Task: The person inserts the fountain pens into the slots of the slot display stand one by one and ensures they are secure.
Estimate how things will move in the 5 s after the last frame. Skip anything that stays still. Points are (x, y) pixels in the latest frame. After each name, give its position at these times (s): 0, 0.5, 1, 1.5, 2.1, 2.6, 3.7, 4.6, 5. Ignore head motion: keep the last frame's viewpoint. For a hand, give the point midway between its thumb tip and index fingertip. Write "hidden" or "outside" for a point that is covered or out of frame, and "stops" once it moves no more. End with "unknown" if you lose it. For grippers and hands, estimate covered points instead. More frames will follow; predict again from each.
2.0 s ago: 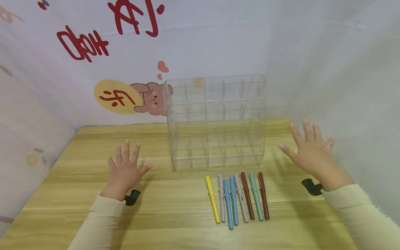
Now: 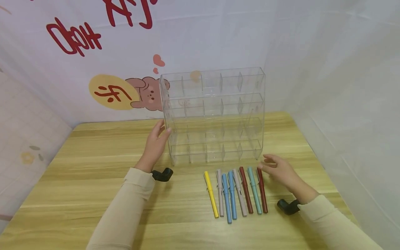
burgundy fountain pen: (262, 190) (262, 190) (262, 190) (263, 190) (265, 184) (270, 170) (257, 108) (242, 65) (236, 64)
right hand: (262, 161) (260, 169) (258, 172) (258, 173) (262, 166) (273, 150) (271, 86) (264, 51) (253, 53)

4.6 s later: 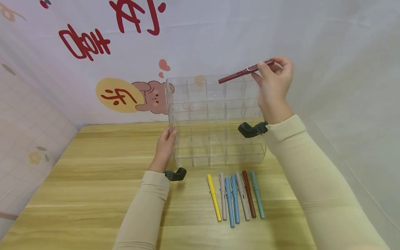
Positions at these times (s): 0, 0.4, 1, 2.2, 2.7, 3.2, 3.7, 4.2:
burgundy fountain pen: (246, 71) (240, 70) (229, 76) (226, 81) stops
right hand: (267, 58) (257, 59) (242, 65) (237, 70) (251, 76) (257, 113) (257, 142) (254, 162)

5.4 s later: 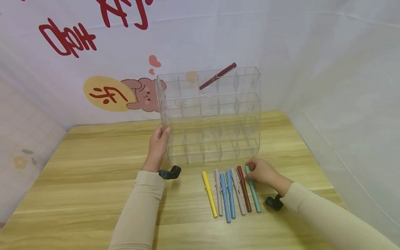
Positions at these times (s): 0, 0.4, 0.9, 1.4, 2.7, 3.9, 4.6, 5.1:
mint green fountain pen: (252, 189) (253, 189) (255, 187) (253, 179) (262, 98) (252, 65) (242, 72) (240, 73)
right hand: (247, 173) (246, 175) (249, 172) (251, 160) (281, 80) (273, 53) (257, 61) (255, 61)

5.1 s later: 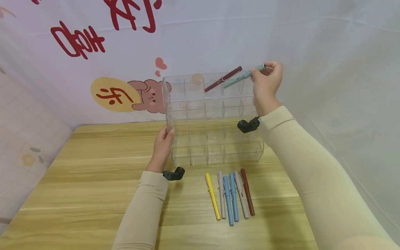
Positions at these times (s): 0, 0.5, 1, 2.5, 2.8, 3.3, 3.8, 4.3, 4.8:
right hand: (260, 64) (259, 65) (258, 65) (258, 140) (253, 154) (246, 167) (243, 172) stops

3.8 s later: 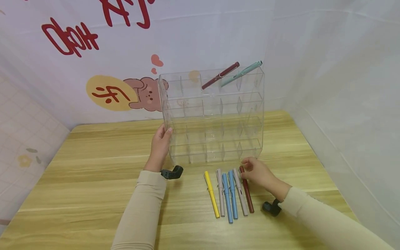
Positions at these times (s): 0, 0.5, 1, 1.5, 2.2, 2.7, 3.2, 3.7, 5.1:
reddish-brown fountain pen: (247, 190) (247, 189) (247, 189) (248, 188) (250, 176) (253, 153) (252, 132) (250, 110) (229, 97)
right hand: (242, 171) (241, 172) (240, 173) (241, 173) (248, 157) (259, 135) (264, 115) (268, 95) (245, 87)

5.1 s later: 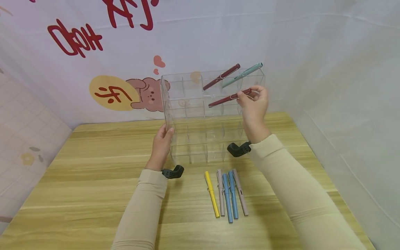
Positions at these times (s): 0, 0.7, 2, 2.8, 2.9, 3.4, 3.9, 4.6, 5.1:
reddish-brown fountain pen: (230, 98) (225, 102) stops
right hand: (245, 88) (237, 92) (238, 95) (246, 126) (245, 131) (243, 154) (238, 168) (236, 175) (235, 175)

